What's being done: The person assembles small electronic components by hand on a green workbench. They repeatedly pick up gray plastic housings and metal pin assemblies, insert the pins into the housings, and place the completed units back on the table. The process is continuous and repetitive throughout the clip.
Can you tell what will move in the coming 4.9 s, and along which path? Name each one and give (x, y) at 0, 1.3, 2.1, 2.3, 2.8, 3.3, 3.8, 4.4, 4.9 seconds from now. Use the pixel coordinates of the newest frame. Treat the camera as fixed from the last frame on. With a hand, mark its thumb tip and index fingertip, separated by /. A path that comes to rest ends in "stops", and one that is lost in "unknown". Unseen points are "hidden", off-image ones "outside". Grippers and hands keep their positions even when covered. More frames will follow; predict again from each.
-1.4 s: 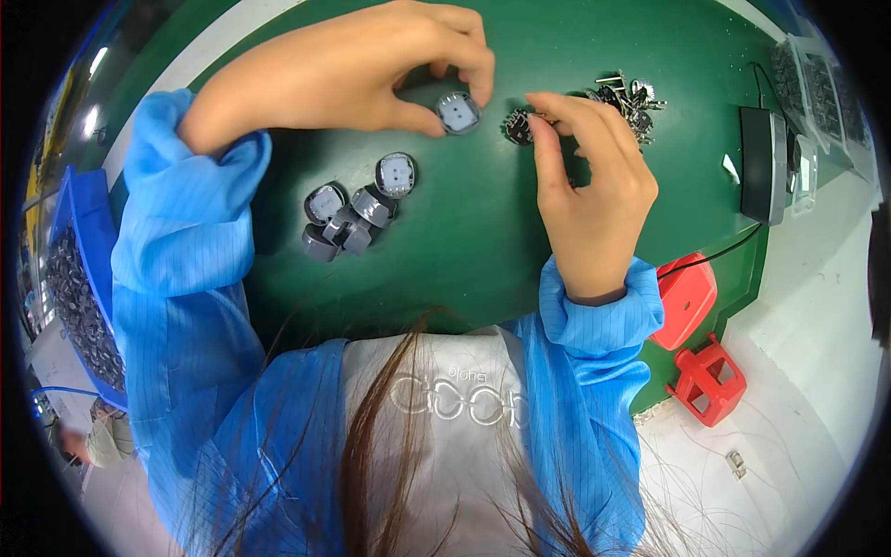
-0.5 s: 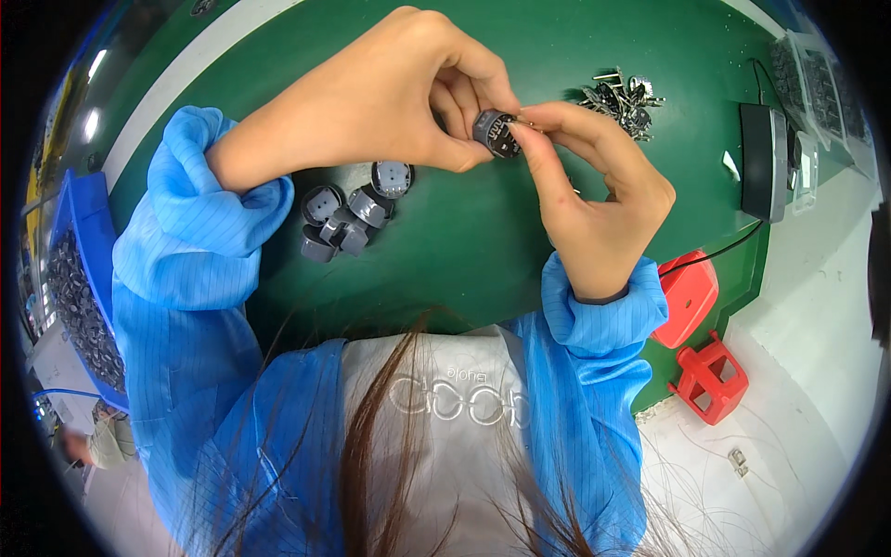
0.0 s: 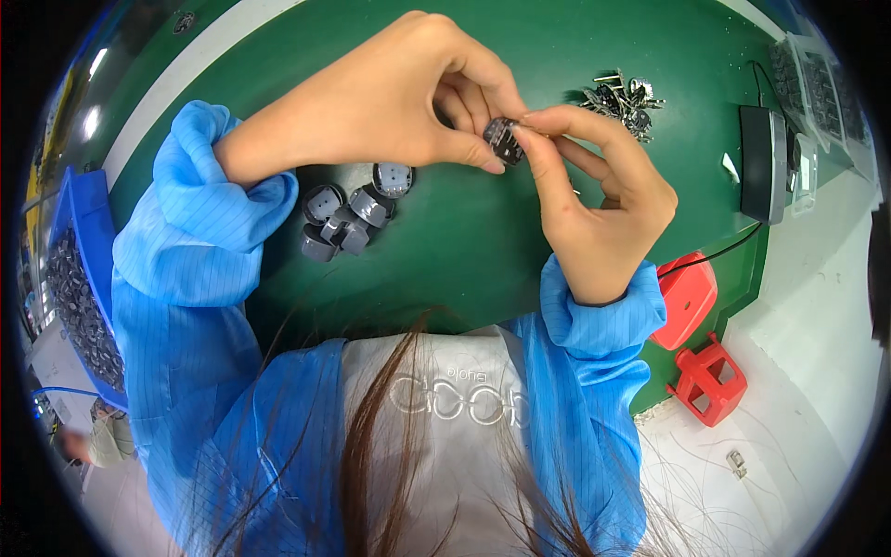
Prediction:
gray plastic housing: (500, 138) (508, 111) (534, 112) (530, 128) hidden hidden hidden hidden hidden
round metal pin assembly: (510, 143) (515, 120) (535, 133) (529, 149) hidden hidden hidden hidden hidden
gray plastic housing: (369, 206) (369, 206) (369, 206) (369, 206) (369, 206) (369, 206) (369, 206) (369, 206) (510, 101)
round metal pin assembly: hidden (559, 188) (559, 188) (559, 188) (559, 188) (546, 197) (538, 161) (547, 158) (502, 161)
gray plastic housing: (393, 178) (393, 178) (393, 178) (393, 178) (393, 178) (393, 178) (483, 122) (483, 137) (483, 137)
gray plastic housing: (354, 237) (354, 237) (354, 237) (354, 237) (354, 237) (354, 237) (354, 237) (367, 182) (387, 206)
left hand: (480, 163)/(510, 128) (486, 134)/(523, 104) (492, 126)/(533, 113) (479, 138)/(530, 115) outside (353, 237)/(457, 162) (449, 131)/(518, 104) (350, 164)/(408, 102) (501, 125)/(525, 91)
right hand: (524, 130)/(536, 115) (534, 118)/(541, 92) (536, 135)/(562, 109) (546, 148)/(565, 124) (570, 188)/(595, 150) (529, 200)/(540, 174) (551, 152)/(558, 137) (556, 152)/(568, 142) (507, 156)/(525, 134)

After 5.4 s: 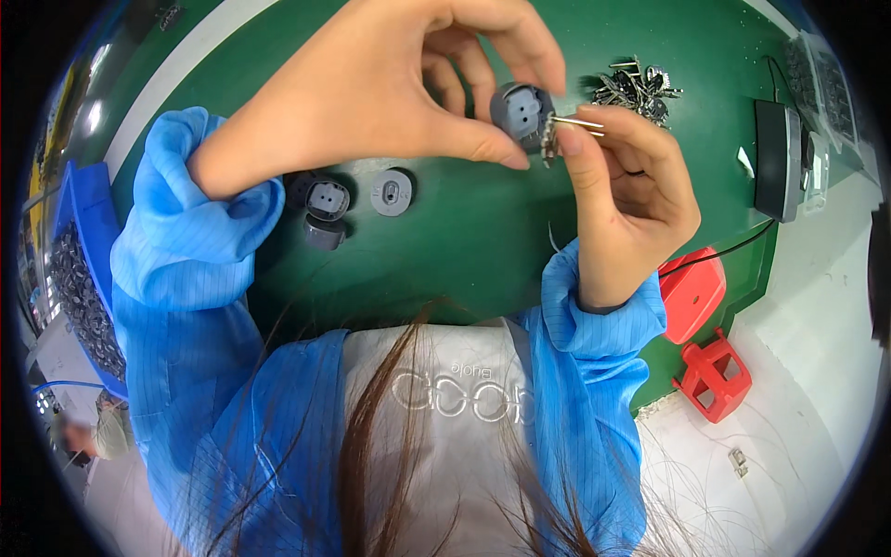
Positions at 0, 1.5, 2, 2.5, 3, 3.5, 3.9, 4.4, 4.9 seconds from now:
round metal pin assembly: (551, 138) (536, 135) (537, 128) (532, 130) hidden hidden hidden hidden hidden
gray plastic housing: (490, 123) (490, 123) (490, 123) (490, 123) (490, 123) (488, 116) (504, 115) (504, 133) (513, 127)
round metal pin assembly: hidden hidden hidden hidden hidden (556, 145) (523, 145) (514, 140) (521, 134)
left hand: (510, 139)/(533, 82) (495, 153)/(517, 109) (485, 137)/(511, 95) (499, 129)/(535, 55) outside (463, 154)/(506, 127) (475, 137)/(521, 76) (496, 154)/(498, 116) (492, 143)/(508, 106)
right hand: (551, 130)/(575, 107) (553, 127)/(568, 109) (542, 115)/(559, 96) (540, 118)/(540, 59) (625, 134)/(657, 126) (581, 153)/(588, 135) (543, 148)/(548, 126) (531, 130)/(539, 114) (532, 125)/(544, 95)

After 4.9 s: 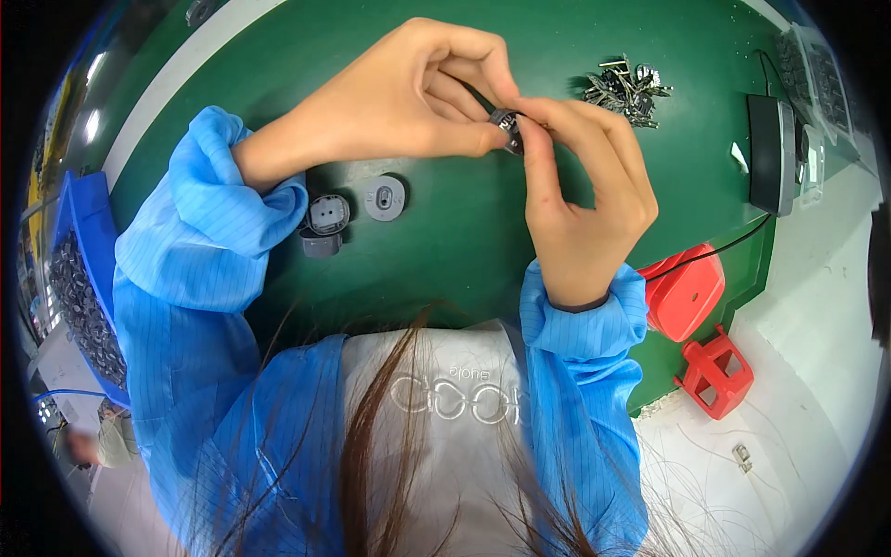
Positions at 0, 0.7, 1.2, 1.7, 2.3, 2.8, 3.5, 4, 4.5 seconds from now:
gray plastic housing: (504, 128) (514, 103) hidden hidden hidden hidden hidden hidden hidden
gray plastic housing: (384, 198) (384, 198) (384, 198) (429, 150) (491, 94) (520, 96) (493, 120) (495, 133) (498, 140)
round metal pin assembly: hidden hidden hidden hidden (561, 142) (556, 143) (492, 151) (509, 144) (512, 145)
gray plastic housing: (322, 245) (322, 245) (322, 245) (425, 236) (476, 213) stops
left hand: (484, 145)/(499, 108) (486, 116)/(507, 67) outside (382, 212)/(437, 181) (473, 122)/(522, 61) (514, 91)/(539, 87) (473, 152)/(515, 84) (472, 161)/(495, 111) (478, 167)/(514, 122)
right hand: (523, 125)/(534, 96) (522, 125)/(540, 82) (593, 110)/(639, 83) (608, 123)/(643, 96) (556, 151)/(543, 117) (550, 144)/(574, 114) (505, 143)/(523, 124) (519, 132)/(540, 121) (528, 131)/(539, 118)

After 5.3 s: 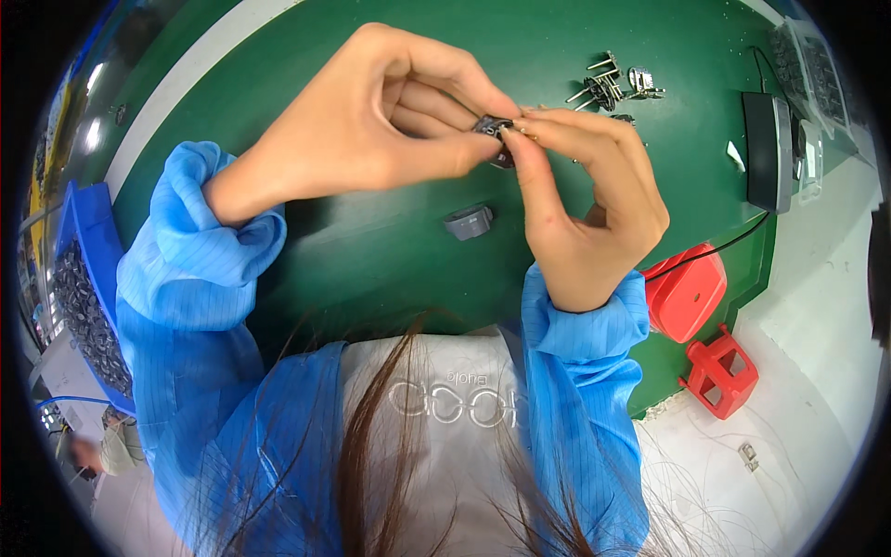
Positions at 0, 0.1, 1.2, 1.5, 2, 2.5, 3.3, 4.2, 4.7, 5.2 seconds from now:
gray plastic housing: hidden hidden hidden hidden hidden hidden (388, 86) (431, 89) (494, 128) (479, 69)
round metal pin assembly: hidden hidden hidden hidden hidden hidden (557, 127) (534, 112) (549, 117) (561, 122)
left hand: (469, 157)/(499, 127) (461, 150)/(491, 123) (480, 172)/(497, 116) (480, 175)/(497, 118) (481, 167)/(498, 120) (446, 145)/(486, 96) outside (387, 116)/(434, 71) (449, 155)/(475, 105) (450, 98)/(463, 59)
right hand: (512, 135)/(527, 124) (506, 135)/(521, 124) (518, 138)/(535, 122) (518, 132)/(541, 122) (525, 127)/(541, 116) (504, 140)/(509, 97) (561, 147)/(577, 120) (533, 131)/(543, 102) (525, 137)/(526, 104) (595, 169)/(612, 138)

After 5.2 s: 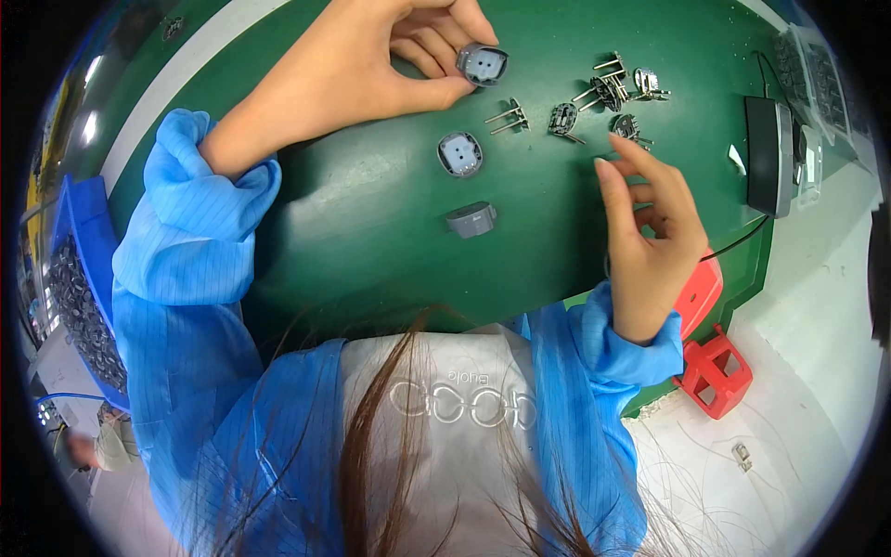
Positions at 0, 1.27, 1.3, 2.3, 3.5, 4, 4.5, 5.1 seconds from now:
gray plastic housing: (482, 64) (495, 133) (497, 133) (490, 147) (495, 125) hidden hidden hidden
gray plastic housing: (459, 155) (459, 155) (459, 155) (459, 155) (459, 155) (459, 155) (442, 168) (488, 123)
round metal pin assembly: (564, 120) (509, 142) (511, 141) (503, 154) (508, 145) hidden hidden hidden
round metal pin assembly: (625, 130) (625, 130) (625, 130) (625, 130) (625, 130) (625, 130) (613, 145) (526, 182)
left hand: (451, 93)/(466, 53) (472, 160)/(500, 120) (473, 158)/(501, 119) (469, 178)/(487, 134) (476, 151)/(501, 117) outside (412, 190)/(475, 154) (472, 161)/(497, 100)
right hand: (597, 167)/(616, 137) (534, 132)/(544, 115) (535, 131)/(544, 113) (528, 143)/(538, 123) (498, 145)/(509, 105) (633, 119)/(663, 92) (622, 138)/(630, 122) (547, 164)/(582, 113)

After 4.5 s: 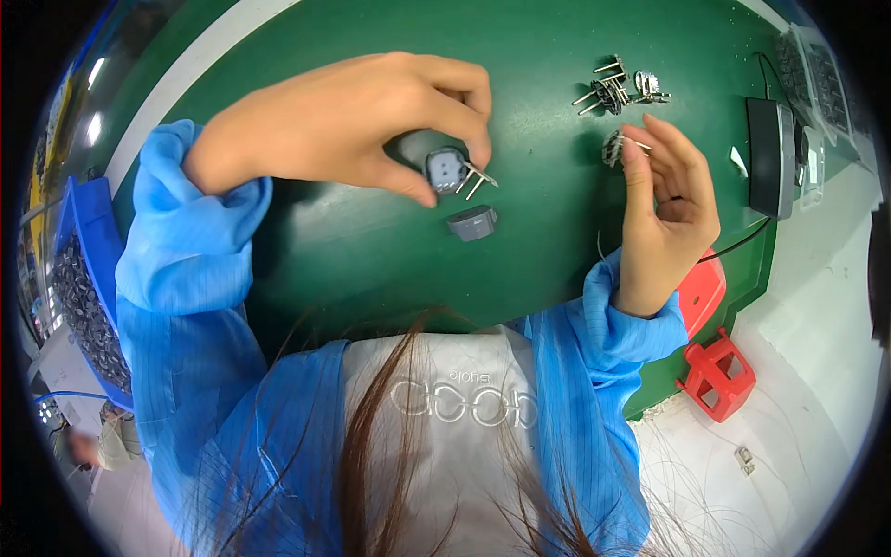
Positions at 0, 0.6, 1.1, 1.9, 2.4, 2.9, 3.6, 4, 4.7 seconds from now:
gray plastic housing: (445, 170) (491, 126) (499, 105) (503, 140) (498, 143) (491, 125) (518, 136) (499, 135) hidden
round metal pin assembly: (615, 148) (529, 184) (543, 157) (522, 146) (510, 150) (493, 139) (521, 143) (506, 157) hidden
left hand: (416, 192)/(478, 156) (475, 163)/(500, 103) (473, 142)/(521, 106) (489, 174)/(519, 114) (483, 175)/(510, 126) (469, 159)/(494, 119) (465, 138)/(508, 74) (464, 168)/(518, 100) outside
right hand: (625, 140)/(633, 124) (549, 166)/(583, 116) (546, 153)/(572, 125) (545, 131)/(559, 121) (526, 130)/(540, 120) (500, 143)/(515, 83) (518, 167)/(534, 84) (507, 166)/(527, 119) (431, 192)/(437, 117)

